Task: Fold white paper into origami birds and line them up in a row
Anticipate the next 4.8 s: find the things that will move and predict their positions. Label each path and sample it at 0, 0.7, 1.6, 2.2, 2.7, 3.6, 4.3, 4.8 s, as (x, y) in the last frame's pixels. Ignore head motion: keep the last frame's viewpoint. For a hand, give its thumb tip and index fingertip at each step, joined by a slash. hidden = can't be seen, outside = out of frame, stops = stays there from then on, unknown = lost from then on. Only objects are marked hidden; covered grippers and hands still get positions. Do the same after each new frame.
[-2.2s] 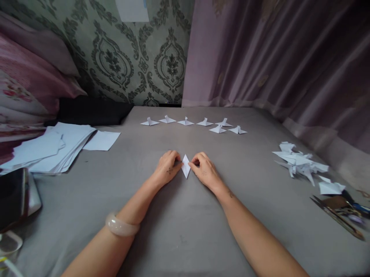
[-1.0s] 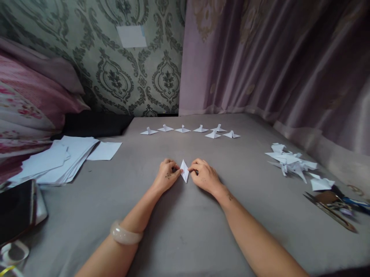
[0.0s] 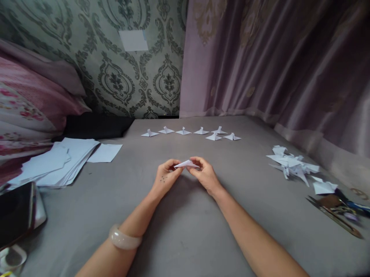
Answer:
white folded origami paper: (187, 165) (186, 173) stops
left hand: (184, 167)/(183, 167) (179, 181)/(185, 177) (181, 169)/(181, 175) (181, 171)/(181, 174) (181, 172)/(181, 174) (182, 171)/(184, 174) (177, 175)/(181, 173) (177, 176)/(182, 171)
right hand: (188, 167)/(189, 160) (193, 175)/(188, 176) (191, 172)/(189, 175) (191, 170)/(188, 173) (190, 172)/(189, 175) (191, 173)/(191, 172) (197, 175)/(190, 176) (190, 176)/(190, 171)

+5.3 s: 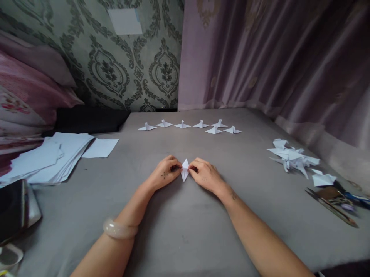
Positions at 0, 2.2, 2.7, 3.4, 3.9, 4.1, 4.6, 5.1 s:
white folded origami paper: (185, 170) (185, 170) (184, 170) (185, 169) (184, 170) (184, 169) (185, 161) (185, 154)
left hand: (181, 170)/(183, 170) (180, 167)/(181, 170) (180, 167)/(180, 169) (177, 176)/(185, 175) (177, 175)/(182, 178) (171, 169)/(178, 170) (183, 163)/(180, 163) (183, 161)/(181, 158)
right hand: (191, 169)/(189, 171) (189, 168)/(190, 173) (189, 167)/(189, 172) (192, 173)/(187, 172) (195, 176)/(191, 177) (197, 172)/(190, 171) (198, 164)/(193, 159) (193, 163)/(191, 159)

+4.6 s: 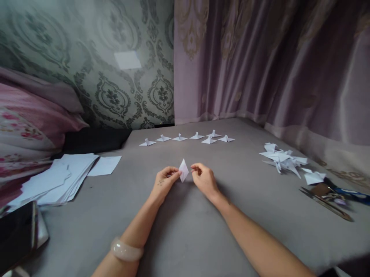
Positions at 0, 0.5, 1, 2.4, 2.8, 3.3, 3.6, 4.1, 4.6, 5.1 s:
white folded origami paper: (183, 171) (183, 164) (184, 170) (182, 175) (184, 178) (186, 180) (187, 185) (183, 177) (184, 181) (183, 183)
left hand: (181, 172)/(180, 173) (181, 170)/(179, 168) (181, 170)/(178, 169) (184, 171)/(185, 171) (188, 174)/(190, 174) (190, 175)/(190, 179) (190, 176)/(189, 180) (184, 171)/(184, 174) (180, 178)/(182, 178) (176, 185)/(184, 181)
right hand: (196, 172)/(191, 169) (190, 171)/(188, 167) (188, 168)/(185, 170) (184, 173)/(185, 169) (185, 172)/(184, 171) (187, 171)/(185, 175) (185, 169)/(184, 175) (185, 170)/(185, 175) (187, 176)/(188, 182) (190, 182)/(186, 181)

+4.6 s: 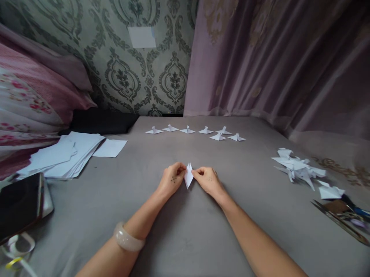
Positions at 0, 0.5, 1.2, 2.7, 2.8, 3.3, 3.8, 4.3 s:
left hand: (185, 172)/(187, 171) (180, 178)/(189, 175) (185, 173)/(184, 176) (183, 173)/(185, 175) (182, 174)/(186, 177) (174, 179)/(184, 184) (180, 177)/(183, 177) (193, 183)/(187, 175)
right hand: (193, 171)/(193, 177) (195, 177)/(191, 176) (193, 173)/(191, 175) (192, 174)/(192, 174) (192, 174)/(190, 174) (196, 179)/(191, 182) (201, 176)/(195, 176) (196, 176)/(188, 171)

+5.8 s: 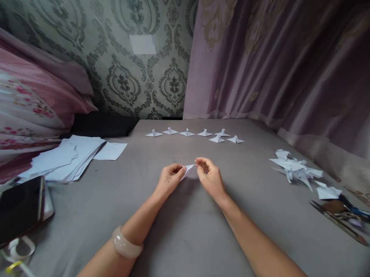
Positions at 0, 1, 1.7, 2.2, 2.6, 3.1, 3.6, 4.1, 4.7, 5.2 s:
white folded origami paper: (190, 172) (189, 179) (189, 179) (189, 175) (188, 174) (188, 174) (188, 173) (188, 175) (188, 175) (189, 181)
left hand: (187, 168)/(186, 172) (186, 175)/(183, 182) (182, 184)/(188, 181) (185, 176)/(184, 181) (185, 177)/(184, 181) (184, 178)/(182, 181) (181, 182)/(188, 183) (174, 188)/(183, 186) (178, 177)/(185, 176) (184, 183)/(187, 180)
right hand: (197, 168)/(195, 161) (194, 175)/(189, 174) (196, 181)/(190, 180) (193, 176)/(192, 178) (192, 176)/(193, 179) (192, 177)/(194, 180) (194, 177)/(190, 179) (199, 184)/(194, 187) (199, 178)/(189, 178) (203, 187)/(189, 186)

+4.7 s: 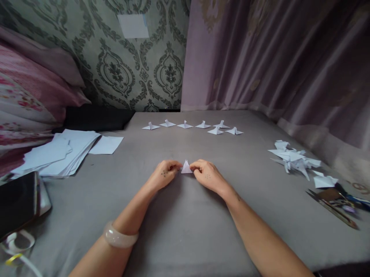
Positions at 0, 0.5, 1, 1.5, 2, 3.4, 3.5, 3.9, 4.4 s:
left hand: (176, 169)/(184, 169) (182, 175)/(186, 173) (184, 168)/(185, 170) (181, 169)/(185, 168) (176, 167)/(181, 159) (187, 166)/(187, 170) (187, 166)/(186, 170) (187, 166)/(187, 170) (189, 165)/(192, 169)
right hand: (198, 170)/(188, 171) (201, 178)/(187, 178) (191, 170)/(188, 170) (194, 169)/(188, 168) (203, 158)/(199, 155) (195, 166)/(191, 166) (195, 166)/(192, 166) (192, 163)/(191, 166) (189, 162)/(190, 167)

